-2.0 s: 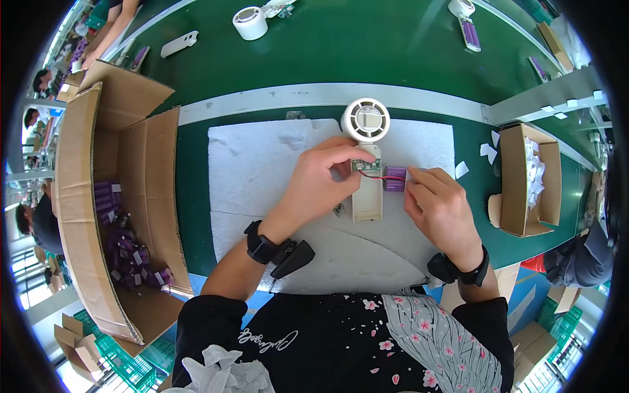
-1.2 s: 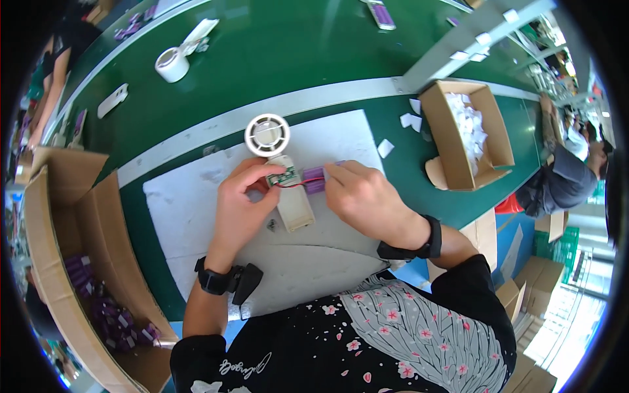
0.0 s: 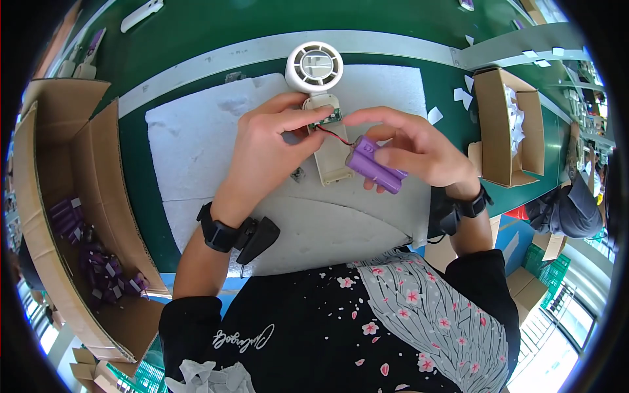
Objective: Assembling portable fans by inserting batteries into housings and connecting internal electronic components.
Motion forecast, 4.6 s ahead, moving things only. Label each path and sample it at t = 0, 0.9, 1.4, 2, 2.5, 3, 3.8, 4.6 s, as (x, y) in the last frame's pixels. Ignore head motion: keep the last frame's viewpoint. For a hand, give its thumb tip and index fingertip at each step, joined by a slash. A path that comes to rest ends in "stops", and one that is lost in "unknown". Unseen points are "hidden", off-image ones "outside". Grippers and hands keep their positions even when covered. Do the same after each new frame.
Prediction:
white handheld fan housing: (323, 108) (332, 104) (335, 103) (339, 97) (342, 100) (359, 78) outside outside
purple battery pack: (376, 164) (339, 160) (342, 153) (343, 148) (347, 148) (355, 117) outside outside
white handheld fan housing: outside outside outside outside outside outside outside (449, 103)
left hand: (318, 132)/(327, 108) (313, 133)/(333, 107) (305, 130)/(336, 110) (327, 145)/(338, 112) (328, 162)/(338, 105) (333, 131)/(331, 92) (279, 63)/(284, 48) (278, 79)/(276, 56)
right hand: (378, 182)/(347, 129) (347, 186)/(331, 137) (350, 179)/(336, 148) (340, 176)/(332, 132) (345, 179)/(330, 129) (343, 159)/(340, 109) (337, 0)/outside (460, 125)/(466, 107)

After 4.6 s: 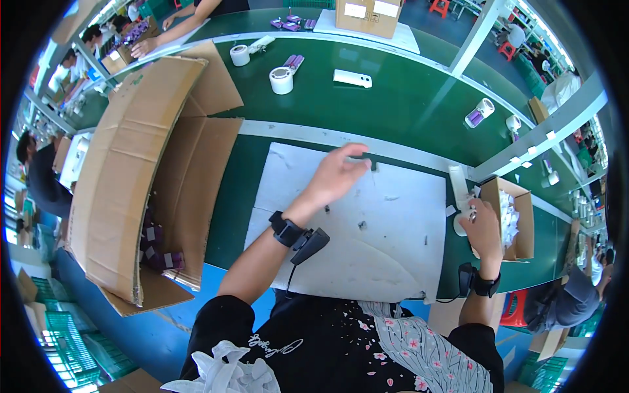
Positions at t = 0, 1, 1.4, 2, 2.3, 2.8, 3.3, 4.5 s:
white handheld fan housing: (250, 50) (253, 50) (373, 55) (391, 204) (386, 206) (394, 203) stops
purple battery pack: hidden hidden hidden hidden hidden (370, 194) (404, 209) (404, 235)
small green circuit board: hidden hidden hidden (381, 220) (381, 220) (381, 220) (364, 207) (381, 214)
left hand: (367, 164)/(367, 150) (251, 59)/(241, 44) (349, 66)/(352, 41) (196, 169)/(178, 154) (144, 192)/(133, 191) (341, 199)/(344, 195) (377, 225)/(378, 202) (371, 225)/(385, 218)
right hand: (466, 219)/(472, 206) (399, 218)/(403, 218) (407, 202)/(404, 204) (396, 215)/(398, 188) (389, 219)/(392, 201) (405, 205)/(430, 191) (388, 215)/(402, 205) (392, 230)/(396, 222)

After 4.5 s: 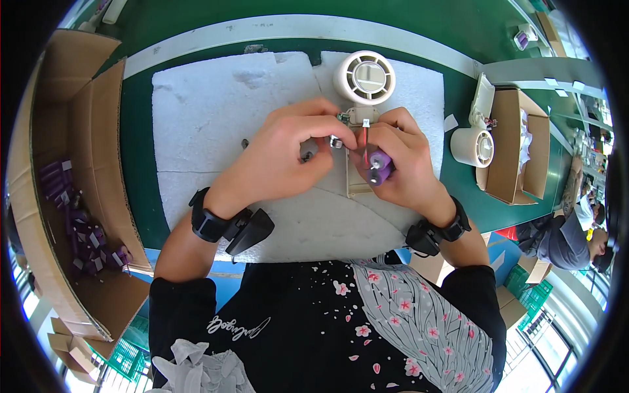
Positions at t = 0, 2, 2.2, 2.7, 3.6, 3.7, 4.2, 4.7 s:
purple battery pack: (379, 166) (389, 158) (389, 159) (390, 160) (386, 151) (385, 148) (389, 140) (391, 138)
small green circuit board: (340, 130) (334, 123) (337, 121) (338, 118) (356, 125) stops
left hand: (325, 154)/(345, 143) (332, 144)/(349, 113) (334, 142)/(345, 113) (334, 141)/(341, 114) (335, 141)/(361, 113) (336, 141)/(357, 112) (335, 131)/(354, 116) (340, 141)/(357, 120)
right hand: (360, 155)/(364, 149) (358, 149)/(357, 138) (356, 148)/(356, 138) (358, 146)/(359, 137) (357, 140)/(368, 118) (356, 139)/(368, 117) (359, 136)/(368, 108) (361, 134)/(370, 112)

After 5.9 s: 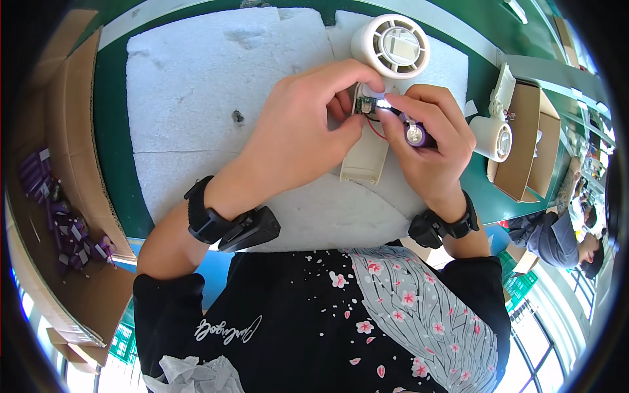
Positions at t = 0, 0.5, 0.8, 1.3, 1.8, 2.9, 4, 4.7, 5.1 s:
white handheld fan housing: (377, 91) (379, 94) (378, 92) (372, 98) (355, 82) (363, 76) (367, 74) (361, 65) (362, 63)
purple battery pack: (418, 133) (419, 134) (417, 130) (415, 130) (398, 109) (399, 107) (410, 99) (402, 154) (380, 133)
small green circuit board: (374, 104) (373, 105) (371, 104) (365, 101) (358, 97) (361, 92) (362, 90) (359, 81) hidden
left hand: (351, 119)/(373, 92) (356, 119)/(377, 93) (355, 118)/(375, 94) (347, 120)/(378, 104) (337, 105)/(366, 88) (343, 102)/(371, 83) (345, 100)/(374, 82) (352, 94)/(370, 68) (348, 87)/(372, 68)
right hand: (384, 115)/(391, 98) (386, 115)/(394, 99) (384, 113)/(390, 96) (385, 130)/(391, 96) (412, 120)/(415, 97) (413, 115)/(414, 108) (429, 75)/(442, 37) (410, 213)/(385, 100) (386, 180)/(379, 96)

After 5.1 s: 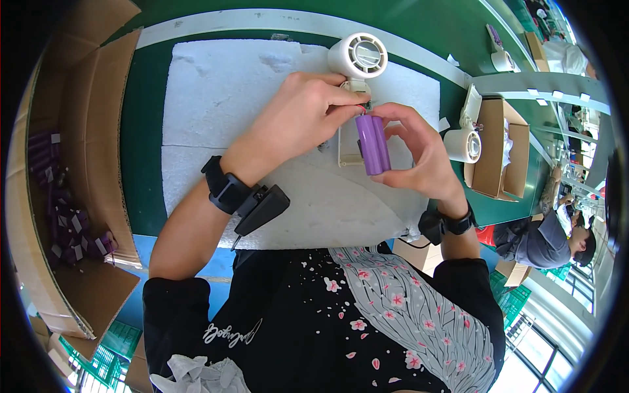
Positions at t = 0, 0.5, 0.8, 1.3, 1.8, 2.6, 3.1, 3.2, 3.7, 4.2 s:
white handheld fan housing: (356, 94) (358, 96) (358, 94) (354, 91) (350, 102) (478, 18) (478, 18) (478, 18) (478, 18) hidden
purple battery pack: (372, 144) (360, 140) (358, 138) (353, 133) (349, 141) (437, 41) (463, 12) (463, 12) (463, 12) hidden
white handheld fan housing: outside outside outside outside outside outside (406, 30) (390, 67) (385, 103) (390, 104)
left hand: (349, 109)/(367, 94) (349, 106)/(365, 96) (350, 112)/(364, 98) (344, 130)/(361, 96) (345, 135)/(361, 100) (353, 93)/(359, 77) (290, 52)/(289, 35) (235, 61)/(227, 38) (122, 230)/(103, 213) (118, 189)/(115, 162)
right hand: (380, 181)/(372, 115) (363, 167)/(363, 120) (365, 164)/(367, 130) (355, 162)/(364, 117) (354, 167)/(356, 120) (434, 5)/(439, 5) (425, 44)/(416, 27) (407, 106)/(394, 97) (364, 169)/(366, 168) (377, 151)/(390, 136)

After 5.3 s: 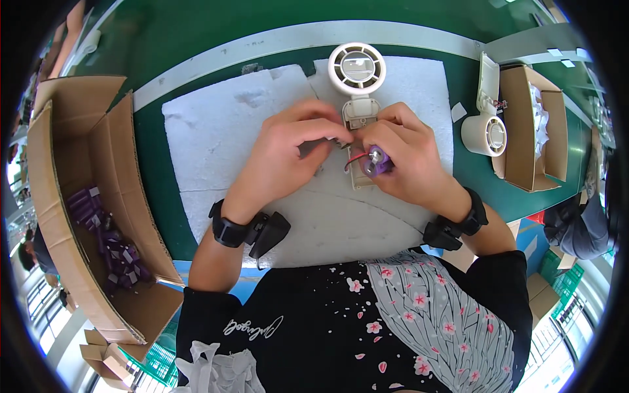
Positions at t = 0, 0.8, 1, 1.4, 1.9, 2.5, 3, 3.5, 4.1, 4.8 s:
purple battery pack: (375, 161) (402, 140) (403, 149) (402, 142) (397, 137) (402, 137) (402, 136) (401, 137) (398, 140) (396, 139)
small green circuit board: (343, 140) (340, 139) (340, 139) (340, 137) (340, 134) (341, 122) (343, 121) (345, 122) (360, 126) (364, 126)
left hand: (331, 145)/(345, 134) (357, 154)/(357, 136) (353, 145)/(352, 130) (349, 141)/(354, 130) (342, 151)/(354, 123) (341, 140)/(344, 112) (342, 141)/(343, 111) (343, 142)/(347, 114) (350, 143)/(363, 117) (342, 138)/(354, 121)
right hand: (369, 155)/(367, 143) (376, 136)/(368, 118) (374, 142)/(367, 125) (369, 140)/(363, 131) (366, 141)/(361, 132) (368, 142)/(363, 132) (368, 142)/(363, 133) (369, 143)/(364, 134) (366, 138)/(368, 112) (367, 137)/(359, 109)

